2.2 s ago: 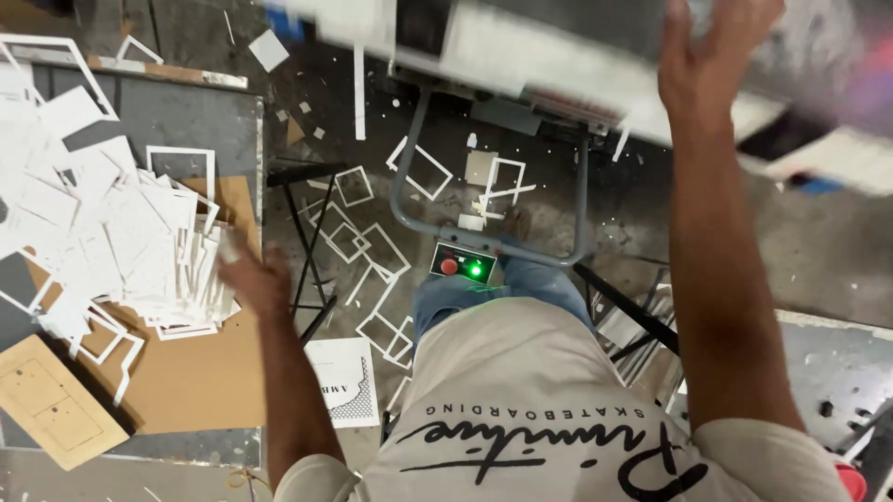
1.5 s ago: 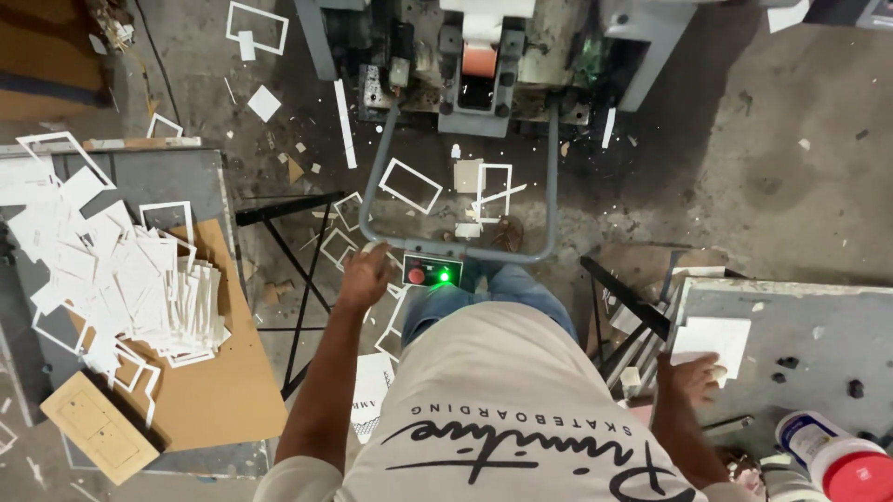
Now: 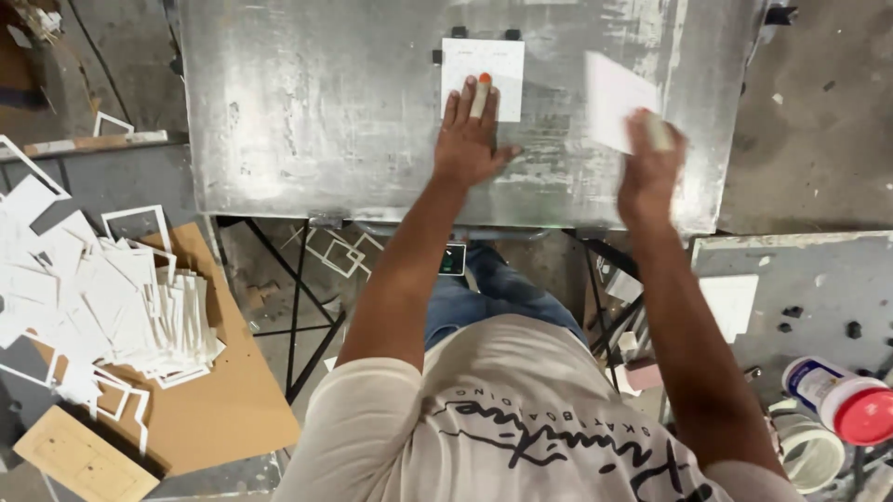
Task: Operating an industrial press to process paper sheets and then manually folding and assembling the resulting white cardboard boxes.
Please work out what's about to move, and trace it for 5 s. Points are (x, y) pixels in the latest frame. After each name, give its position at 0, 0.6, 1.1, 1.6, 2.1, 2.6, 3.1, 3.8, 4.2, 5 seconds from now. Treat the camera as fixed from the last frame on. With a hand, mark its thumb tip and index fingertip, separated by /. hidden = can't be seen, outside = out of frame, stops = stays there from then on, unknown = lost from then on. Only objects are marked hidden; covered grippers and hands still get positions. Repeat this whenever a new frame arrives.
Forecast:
white card sheet: (483, 79) (433, 207) (85, 303) (115, 341) (115, 341) (115, 341) (115, 341) (115, 341) (115, 341) hidden
white card sheet: (621, 105) (466, 84) (459, 77) hidden hidden hidden hidden (448, 216) (309, 214) (119, 343)
white card sheet: (726, 304) (726, 304) (726, 304) (717, 316) (708, 327) (729, 334) (770, 186) (470, 110) (457, 99) hidden
left hand: (521, 149)/(491, 88) (425, 238)/(437, 213) (113, 320)/(93, 310) (207, 316)/(165, 316) (382, 294)/(380, 278) (380, 266)/(378, 248) unknown
right hand: (632, 148)/(626, 119) (477, 126)/(466, 98) (451, 120)/(465, 66) (583, 25)/outside (661, 329)/(729, 322) (736, 356)/(741, 354) (780, 234)/(784, 215) (489, 147)/(474, 119) (480, 143)/(466, 105) (617, 76)/(655, 42)

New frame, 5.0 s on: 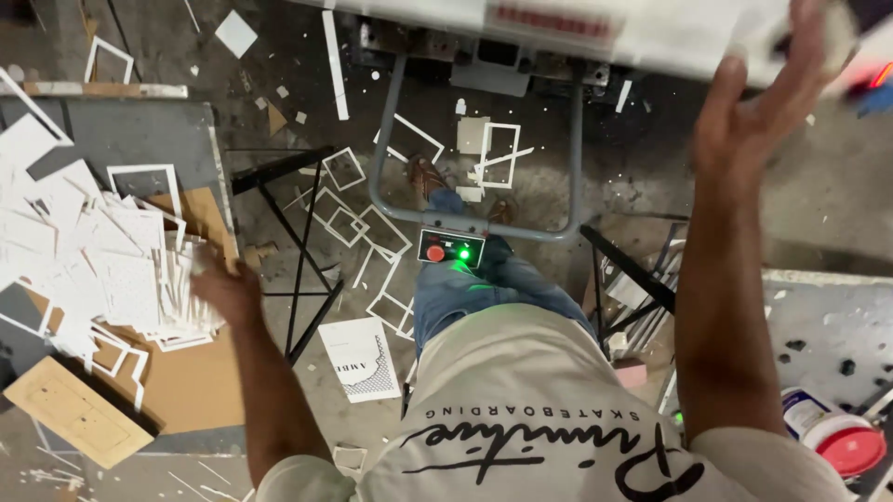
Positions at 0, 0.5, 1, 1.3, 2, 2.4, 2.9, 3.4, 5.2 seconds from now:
white card sheet: hidden hidden hidden hidden (549, 111) (479, 196) (117, 240) (131, 270) (131, 270)
white card sheet: (734, 330) (733, 328) (722, 338) (710, 347) (730, 135) (540, 73) (528, 67) hidden hidden
white card sheet: hidden hidden hidden (740, 323) (740, 323) (740, 323) (740, 323) hidden (880, 190)
left hand: (234, 265)/(206, 245) (391, 244)/(392, 221) (396, 244)/(398, 221) (436, 224)/(444, 201) (568, 187)/(545, 112) (464, 220)/(483, 193) (142, 268)/(117, 249) (248, 243)/(200, 235) (603, 71)/(572, 56)
right hand: (730, 56)/(794, 21) (681, 328)/(751, 328) (683, 356)/(716, 342) (697, 357)/(720, 349) (711, 171)/(717, 144) (542, 121)/(533, 86) (516, 119)/(531, 72) (597, 41)/outside outside/(891, 236)

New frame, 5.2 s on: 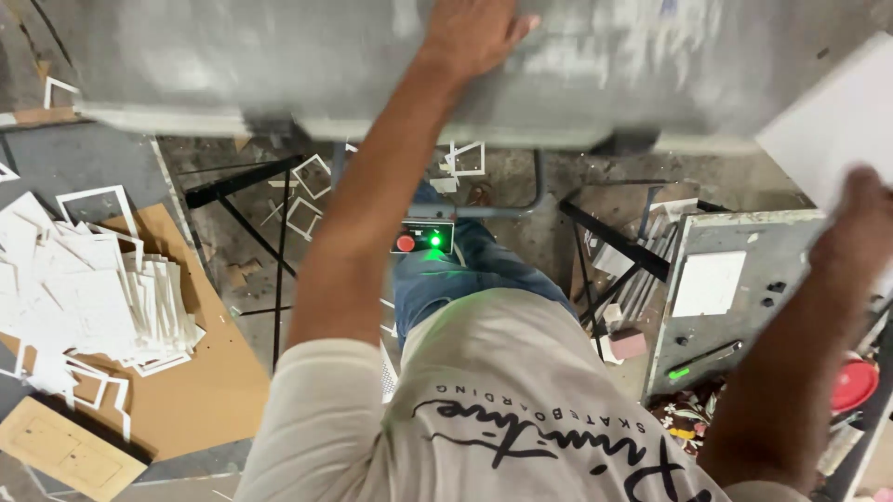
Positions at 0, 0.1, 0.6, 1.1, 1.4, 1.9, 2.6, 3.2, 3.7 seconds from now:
white card sheet: hidden (472, 19) (439, 186) (104, 246) (87, 317) (103, 320) stops
white card sheet: (837, 125) (782, 75) (474, 62) (457, 56) (461, 59) hidden hidden hidden (464, 47)
white card sheet: (709, 283) (709, 283) (709, 283) (709, 283) (709, 283) (709, 283) (722, 289) (823, 269) (689, 67)
left hand: (532, 42)/(502, 32) (519, 69)/(492, 17) (437, 219)/(449, 187) (107, 261)/(114, 256) (141, 307)/(85, 299) (274, 267)/(251, 244) (368, 253)/(364, 232) (405, 195)/(410, 173) (515, 105)/(490, 39)
right hand: (862, 183)/(856, 171) (812, 142)/(799, 122) (486, 104)/(470, 83) (468, 109)/(458, 65) (452, 89)/(468, 35) (662, 104)/(704, 69) (702, 298)/(700, 306) (810, 304)/(842, 295) (721, 111)/(719, 101)

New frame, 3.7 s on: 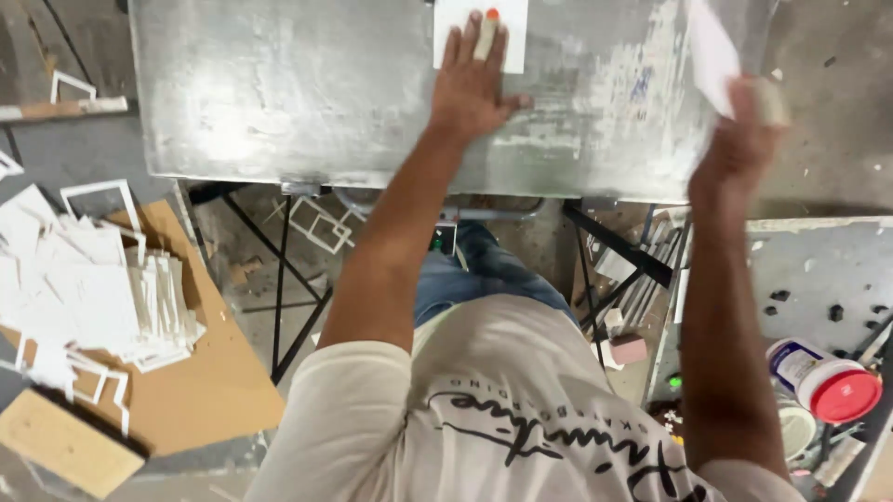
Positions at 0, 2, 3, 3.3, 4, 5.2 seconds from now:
white card sheet: (713, 53) hidden hidden hidden (452, 167) (97, 288)
white card sheet: (681, 296) (681, 296) (710, 301) (651, 244) (493, 94) hidden
right hand: (740, 103)/(738, 93) outside (704, 329)/(714, 330) (847, 323)/(840, 321) (528, 126)/(515, 106) unknown

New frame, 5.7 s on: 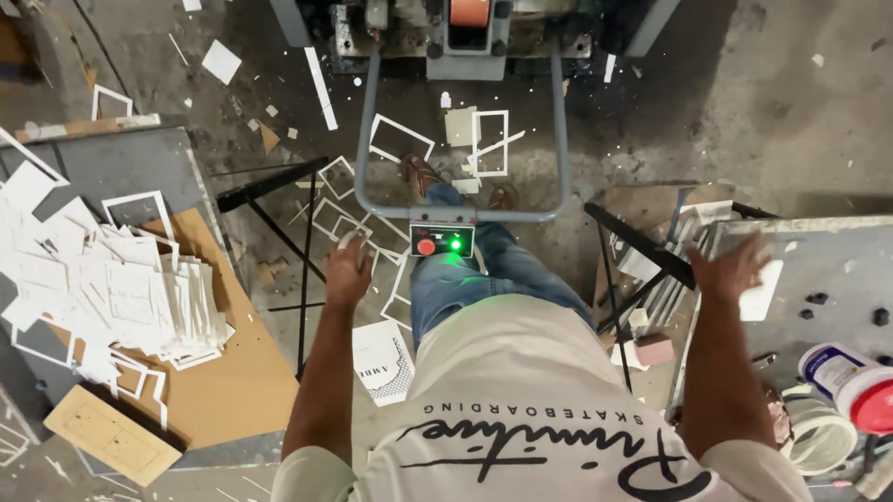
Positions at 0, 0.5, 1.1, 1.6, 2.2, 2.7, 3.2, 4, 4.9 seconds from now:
white card sheet: hidden hidden hidden (480, 88) (374, 197) (123, 306) (138, 310) stops
white card sheet: (756, 289) (741, 288) (869, 273) (577, 78) (479, 60) (474, 59) hidden hidden (497, 40)
white card sheet: hidden hidden (723, 294) (723, 294) (723, 294) hidden hidden (734, 300) (831, 224)
left hand: (370, 255)/(363, 235) (389, 241)/(384, 222) (442, 170)/(457, 142) (519, 159)/(489, 90) (364, 232)/(376, 193) (153, 300)/(115, 299) (260, 265)/(237, 256) (372, 254)/(364, 236) (527, 100)/(512, 37)
right hand: (682, 248)/(757, 230) (695, 295)/(742, 290) (844, 310)/(853, 297) (587, 123)/(580, 90) (496, 105)/(476, 74) (466, 83)/(482, 19) (673, 77)/(743, 32) (717, 304)/(730, 302) (849, 239)/(865, 229)

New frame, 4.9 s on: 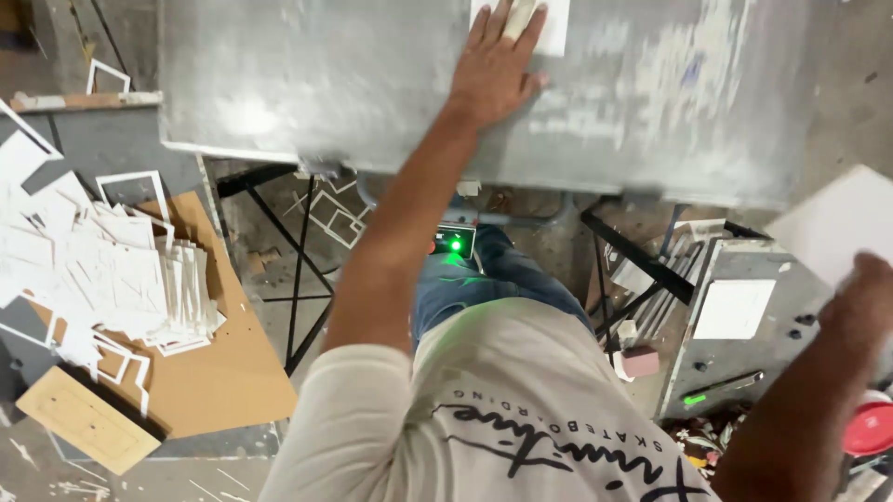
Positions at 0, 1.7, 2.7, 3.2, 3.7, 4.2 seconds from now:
white card sheet: (519, 21) (123, 279) stops
white card sheet: (841, 226) hidden hidden hidden (482, 46) (403, 155)
white card sheet: (734, 308) hidden (732, 305) outside (567, 19) (446, 6)
left hand: (546, 83)/(535, 19) (222, 246)/(171, 238) (392, 232)/(383, 209) (467, 149)/(479, 117) (510, 136)/(494, 63) (390, 185)/(407, 157)
right hand: (859, 241)/(874, 233) outside (703, 317)/(724, 311) (880, 284)/(881, 278) (589, 80)/(577, 42) (479, 66)/(460, 37)

